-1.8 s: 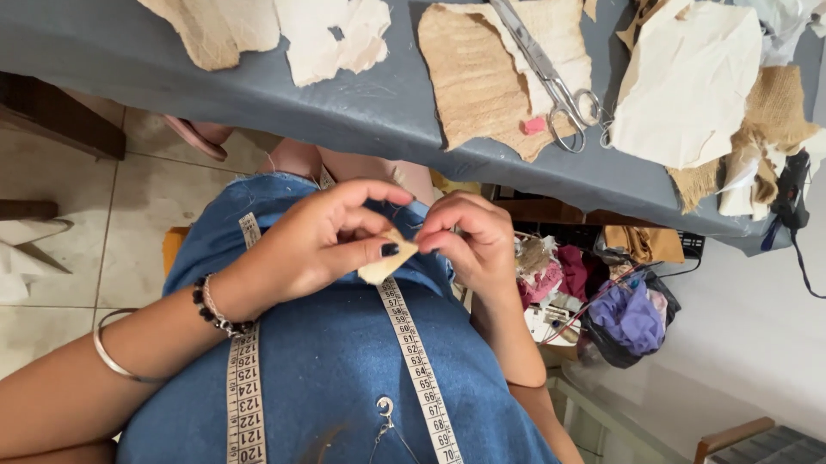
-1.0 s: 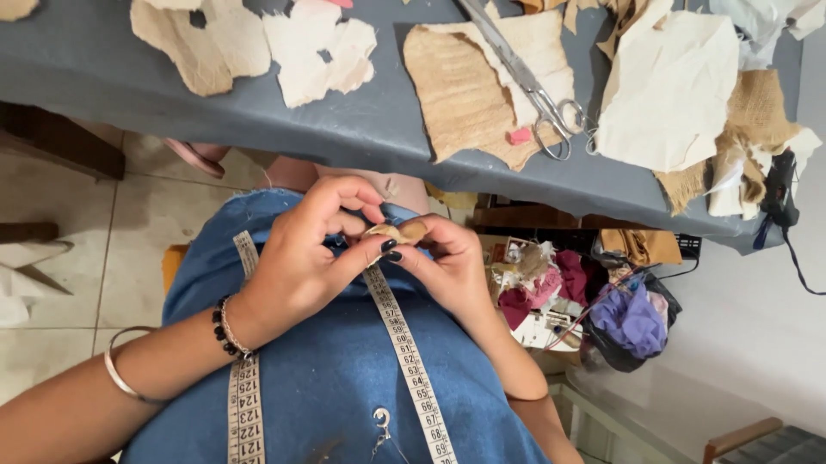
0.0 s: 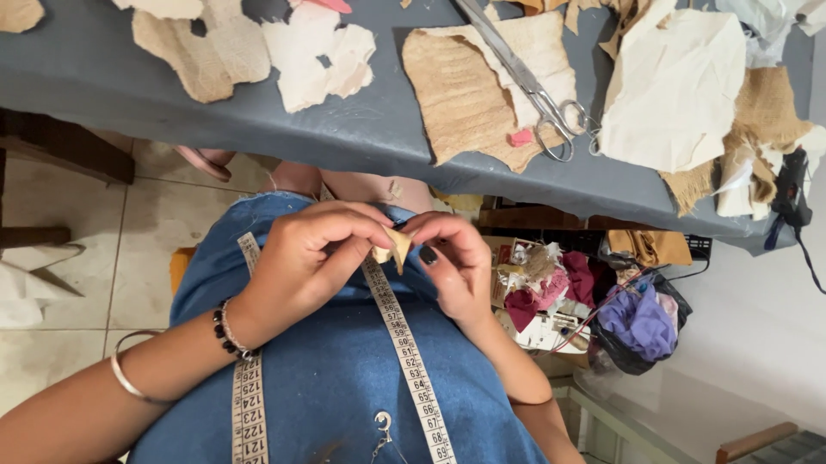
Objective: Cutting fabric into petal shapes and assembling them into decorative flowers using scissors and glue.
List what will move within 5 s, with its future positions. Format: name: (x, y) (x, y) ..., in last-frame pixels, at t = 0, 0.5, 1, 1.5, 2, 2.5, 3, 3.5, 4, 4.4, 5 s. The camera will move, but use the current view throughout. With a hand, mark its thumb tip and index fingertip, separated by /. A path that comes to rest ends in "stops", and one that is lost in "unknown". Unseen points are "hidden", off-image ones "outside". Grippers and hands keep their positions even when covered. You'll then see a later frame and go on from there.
small beige fabric flower: (394, 246) (388, 246) (409, 218) (432, 20) outside outside outside (469, 0) (400, 90) (400, 180) (390, 222)
metal scissors: (530, 89) (530, 89) (530, 89) (546, 70) (566, 12) (502, 28) (511, 33) (508, 34) (506, 3) stops
left hand: (369, 232)/(390, 241) (391, 265)/(399, 209) (410, 213)/(430, 209) (439, 26)/(461, 14) outside (466, 3)/outside outside (474, 11)/outside (391, 144)/(428, 54) (378, 213)/(414, 144) (357, 208)/(365, 210)
right hand: (415, 247)/(414, 239) (405, 249)/(431, 233) (571, 148)/(554, 122) (601, 121)/(587, 92) (543, 118)/(572, 41) (490, 114)/(530, 79) (498, 108)/(539, 96) (494, 112)/(542, 94) (555, 62)/(555, 27) (414, 201)/(434, 185) (442, 218)/(446, 177)

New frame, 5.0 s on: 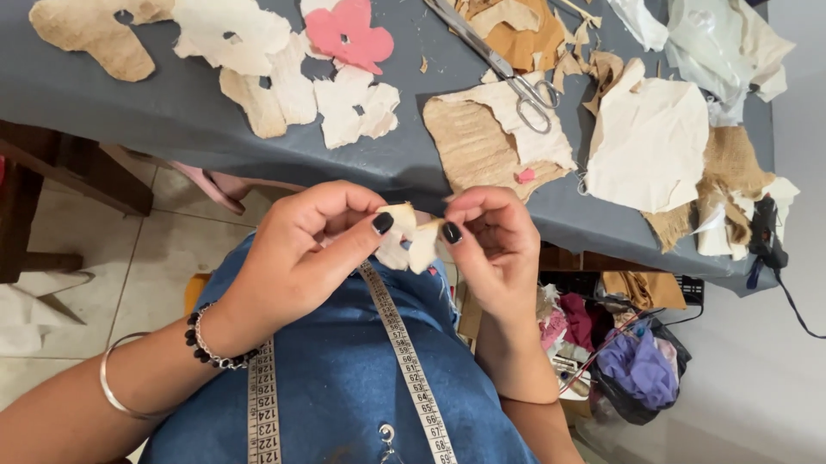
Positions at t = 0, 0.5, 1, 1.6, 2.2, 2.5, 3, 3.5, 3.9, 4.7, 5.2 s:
small beige fabric flower: (408, 240) (366, 275) (288, 55) (228, 0) stops
metal scissors: (503, 68) (503, 68) (503, 68) (503, 68) (503, 68) (503, 68) (503, 68) (503, 68) (503, 68) (567, 59) (432, 232)
sheer white fabric flower: hidden outside outside outside outside outside (384, 174) (416, 176) (405, 169) (378, 133) (413, 136)
left hand: (385, 222)/(390, 226) (328, 256)/(349, 254) (229, 28)/(257, 2) outside outside outside (316, 188)/(370, 185) (383, 207)/(408, 184) (375, 199)/(393, 178) (335, 163)/(353, 135) (372, 176)/(395, 142)
right hand: (454, 235)/(458, 202) (399, 265)/(421, 244) (364, 268)/(363, 271) (337, 249)/(342, 249) (333, 275)/(335, 269) (346, 274)/(346, 269) (424, 201)/(427, 99) (444, 208)/(457, 168) (560, 139)/(548, 110) (592, 129)/(609, 103) (420, 307)/(412, 282)

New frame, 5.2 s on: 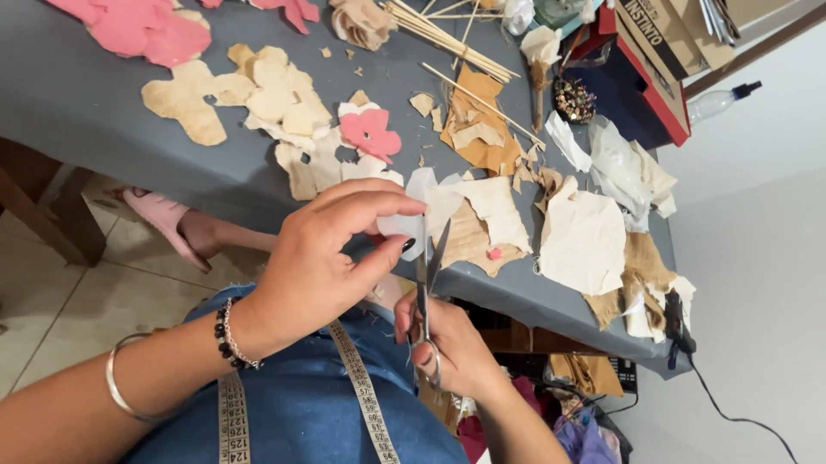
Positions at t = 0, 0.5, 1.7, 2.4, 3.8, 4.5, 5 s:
metal scissors: (423, 290) (428, 287) (437, 295) (492, 194) (485, 196) stops
sheer white fabric flower: (423, 210) (427, 232) (419, 225) (405, 238) (355, 130) stops
long sheer white fabric strip: (619, 168) (619, 168) (619, 168) (619, 168) (637, 152) (667, 154) (703, 156)
left hand: (395, 236)/(420, 212) (399, 255)/(429, 232) (391, 251)/(419, 222) (369, 256)/(377, 229) unknown
right hand: (425, 345)/(404, 333) (428, 342)/(405, 325) (441, 348)/(429, 336) (520, 231)/(528, 210) (692, 141)/(691, 148) unknown

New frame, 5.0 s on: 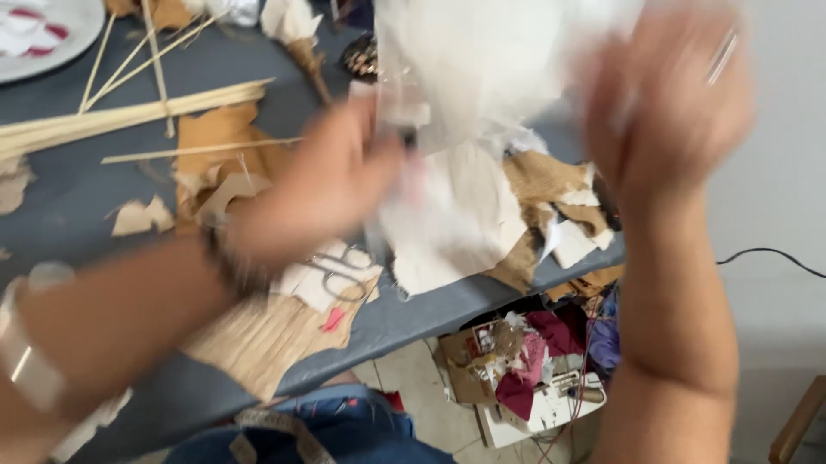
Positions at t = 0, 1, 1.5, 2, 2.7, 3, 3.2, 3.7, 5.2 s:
metal scissors: (314, 262) (314, 262) (314, 262) (314, 262) (291, 186) (403, 68) (480, 137) (521, 419) (418, 420)
long sheer white fabric strip: (471, 90) (414, 274) (375, 301) (402, 248) (332, 314) (284, 333) (302, 342) (316, 375) (306, 364)
left hand: (416, 151)/(420, 121) (358, 408)/(380, 370) (357, 434)/(338, 356) (354, 418)/(333, 376) (311, 441)/(306, 416) (250, 458)/(245, 433) (196, 420)/(188, 402) outside outside

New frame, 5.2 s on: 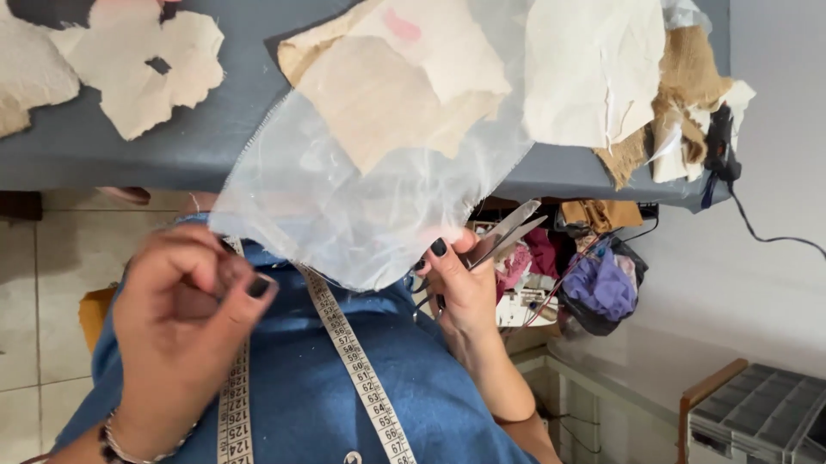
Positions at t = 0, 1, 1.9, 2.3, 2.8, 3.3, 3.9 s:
metal scissors: (478, 254) (533, 213) (512, 322) (489, 294) (627, 327) (473, 329) (500, 305)
long sheer white fabric strip: (413, 142) (409, 121) (437, 94) (479, 89) (420, 109) (382, 142) (429, 106)
left hand: (259, 286)/(211, 296) (369, 280)/(372, 282) (332, 262)/(328, 223) (305, 253)/(268, 254) (267, 242)/(279, 245) (294, 275)/(324, 278) (338, 297)/(338, 222)
right hand: (433, 246)/(436, 250) (502, 183)/(497, 201) (468, 344)/(465, 343) (473, 299)/(472, 300) (613, 297)/(572, 278) (448, 339)/(453, 337) (483, 352)/(482, 343)

